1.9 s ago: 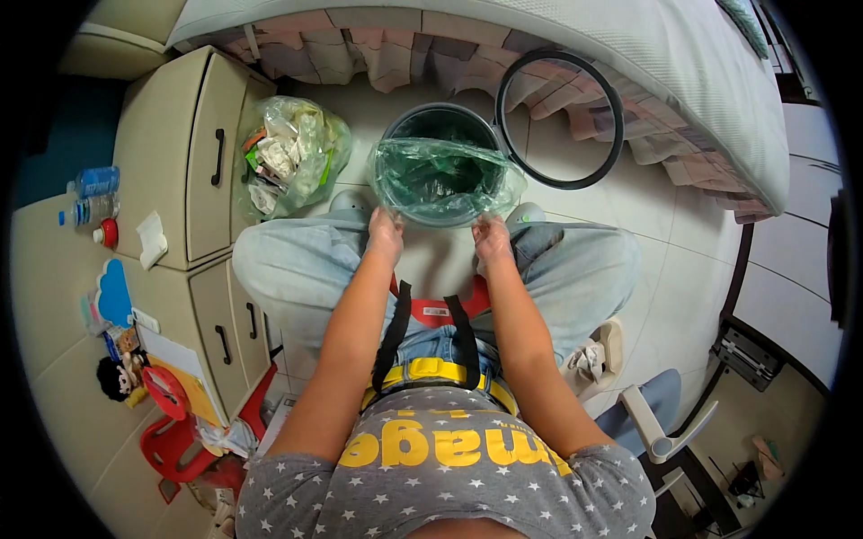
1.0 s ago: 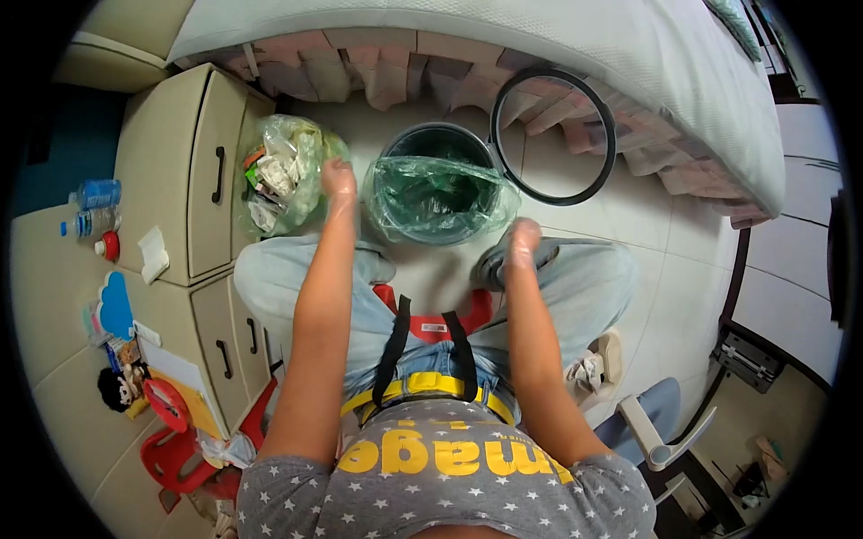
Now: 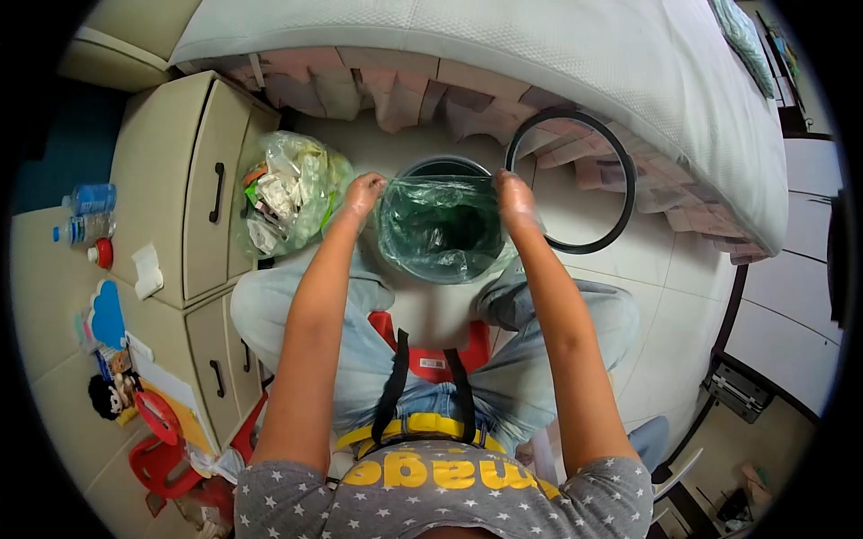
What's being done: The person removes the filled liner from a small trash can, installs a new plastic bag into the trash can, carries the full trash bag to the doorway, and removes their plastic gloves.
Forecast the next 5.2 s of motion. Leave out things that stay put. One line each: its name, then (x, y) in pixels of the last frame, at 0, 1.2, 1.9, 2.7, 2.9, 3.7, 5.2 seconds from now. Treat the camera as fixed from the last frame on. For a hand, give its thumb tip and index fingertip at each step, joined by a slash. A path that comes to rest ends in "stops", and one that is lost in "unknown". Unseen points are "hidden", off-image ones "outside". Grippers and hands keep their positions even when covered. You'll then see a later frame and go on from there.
left hand: (384, 184)/(385, 183) (381, 185)/(381, 184) (483, 184)/(496, 171) (487, 189)/(497, 173) (490, 194)/(497, 173) unknown
right hand: (501, 181)/(498, 181) (518, 191)/(516, 189) (509, 246)/(525, 250) (512, 244)/(504, 245) (513, 247)/(505, 249) (519, 239)/(514, 243) (492, 272)/(491, 273)

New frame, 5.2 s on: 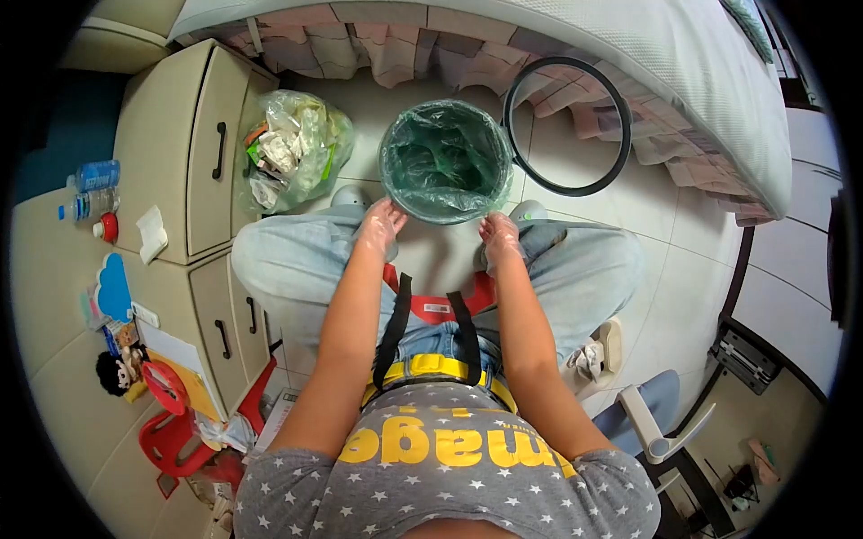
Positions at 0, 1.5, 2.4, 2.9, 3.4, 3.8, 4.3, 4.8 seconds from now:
left hand: (387, 197)/(394, 195) (409, 221)/(407, 219) (415, 227)/(409, 222) (415, 216)/(412, 213) (364, 189)/(359, 183) (375, 153)/(376, 150) (375, 162)/(368, 145) (383, 166)/(380, 160)
right hand: (492, 211)/(492, 212) (504, 211)/(501, 212) (504, 209)/(507, 206) (494, 198)/(498, 195) (497, 201)/(499, 198) (516, 203)/(508, 205) (559, 195)/(569, 199) (592, 168)/(602, 167)

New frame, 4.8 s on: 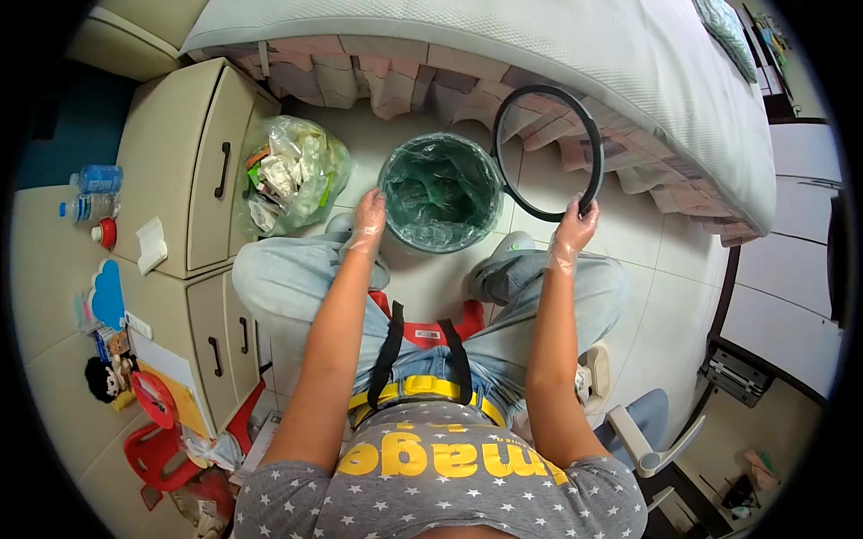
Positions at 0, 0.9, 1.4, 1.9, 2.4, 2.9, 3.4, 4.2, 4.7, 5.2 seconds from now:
empty green plastic liner: (441, 193) (441, 193) (441, 193) (441, 193) (438, 198) (438, 197) (438, 191) (424, 177) stops
small gray trash can: (441, 193) (439, 194) (439, 194) (439, 194) (439, 194) (439, 194) (439, 194) (440, 186) (415, 174) (415, 174)
gray trash can rim ring: (547, 152) (455, 183) (440, 191) (439, 193) (439, 193) (439, 193) (439, 193) (440, 185) (421, 176) (421, 176)
left hand: (380, 195)/(377, 190) (352, 191)/(367, 191) (393, 208)/(384, 183) (408, 205)/(409, 180) (421, 189)/(426, 170) (425, 193)/(425, 189) (420, 222)/(419, 219) (385, 171)/(377, 164) (332, 170)/(323, 181) (251, 225)/(258, 252)
right hand: (577, 199)/(586, 197) (501, 259)/(502, 234) (479, 228)/(489, 209) (461, 207)/(458, 188) (456, 192)/(460, 175) (452, 189)/(447, 182) (447, 227)/(445, 228) (491, 197)/(497, 193) (425, 151)/(427, 139) (262, 132)/(272, 104)

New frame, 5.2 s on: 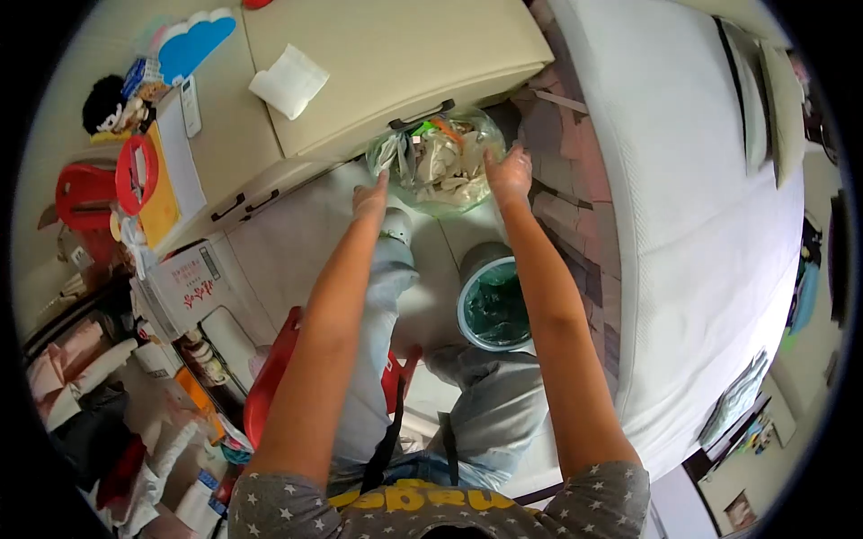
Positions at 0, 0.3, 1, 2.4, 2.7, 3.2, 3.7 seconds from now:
filled green trash bag: (440, 162) (441, 166) (441, 167) (579, 428) (602, 503) outside outside
left hand: (383, 175)/(358, 190) (379, 188)/(374, 196) (373, 189)/(373, 191) (519, 538)/(486, 523) outside outside outside
right hand: (489, 153)/(520, 144) (495, 141)/(503, 145) (505, 165)/(510, 166) (664, 512)/(662, 506) outside outside outside

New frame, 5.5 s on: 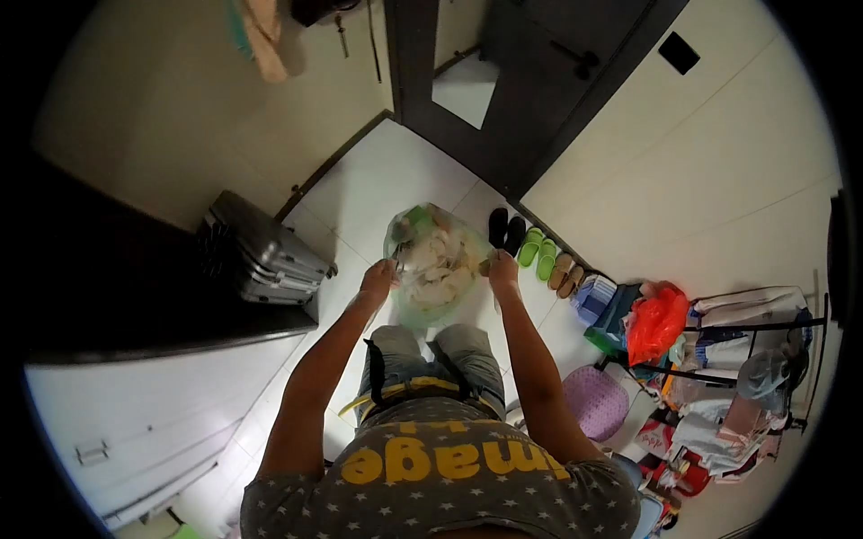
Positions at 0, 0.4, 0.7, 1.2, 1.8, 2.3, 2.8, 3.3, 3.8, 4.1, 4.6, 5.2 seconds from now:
filled green trash bag: (434, 263) (463, 180) (489, 166) (490, 147) (497, 130) (501, 139) (493, 182) (488, 190) (490, 187) (491, 185) (484, 194) (502, 189)
left hand: (390, 261)/(396, 271) (426, 176)/(429, 187) (453, 157)/(455, 165) (462, 127)/(460, 136) (466, 115)/(465, 122) (468, 128)/(466, 136) (462, 172)/(463, 178) (467, 199)/(466, 201) (471, 187)/(470, 190) (458, 189)/(456, 192) (469, 173)/(467, 177) (492, 173)/(488, 176)
right hand: (493, 250)/(489, 254) (511, 183)/(506, 186) (520, 181)/(518, 183) (516, 167)/(513, 171) (527, 142)/(522, 147) (533, 148)/(528, 152) (520, 190)/(520, 191) (512, 197)/(514, 195) (513, 197)/(514, 195) (517, 193)/(517, 194) (496, 214)/(493, 215) (498, 193)/(495, 194)

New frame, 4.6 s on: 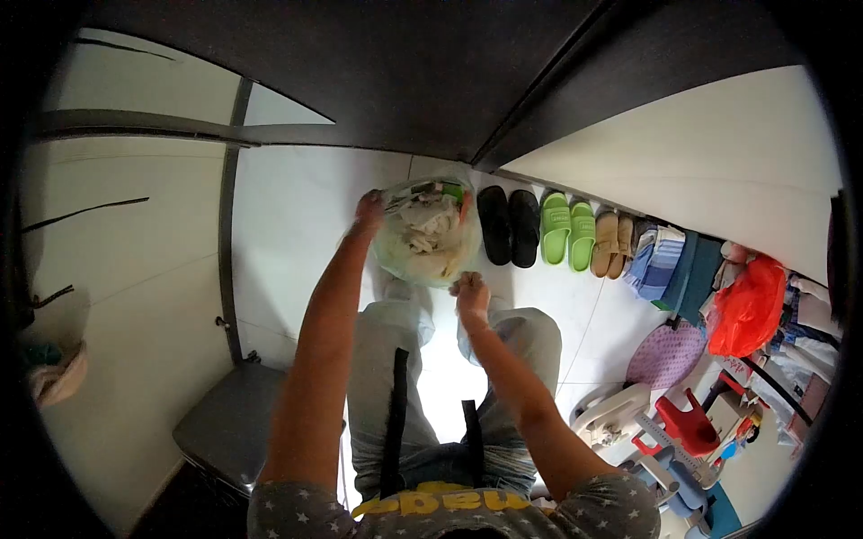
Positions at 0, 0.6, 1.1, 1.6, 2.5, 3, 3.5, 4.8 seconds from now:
filled green trash bag: (426, 230) (453, 196) (455, 201) (455, 201) (455, 201) (455, 201) hidden hidden
blue swivel chair: (677, 482) (677, 482) (677, 482) (677, 482) (677, 482) (677, 482) (677, 482) (650, 504)
left hand: (381, 196)/(383, 199) (420, 165)/(419, 169) (396, 208)/(392, 204) (414, 274)/(417, 274) outside outside outside (636, 518)/(634, 516)
right hand: (463, 277)/(459, 278) (449, 228)/(445, 230) (446, 239)/(453, 231) (484, 294)/(486, 282) outside outside outside outside

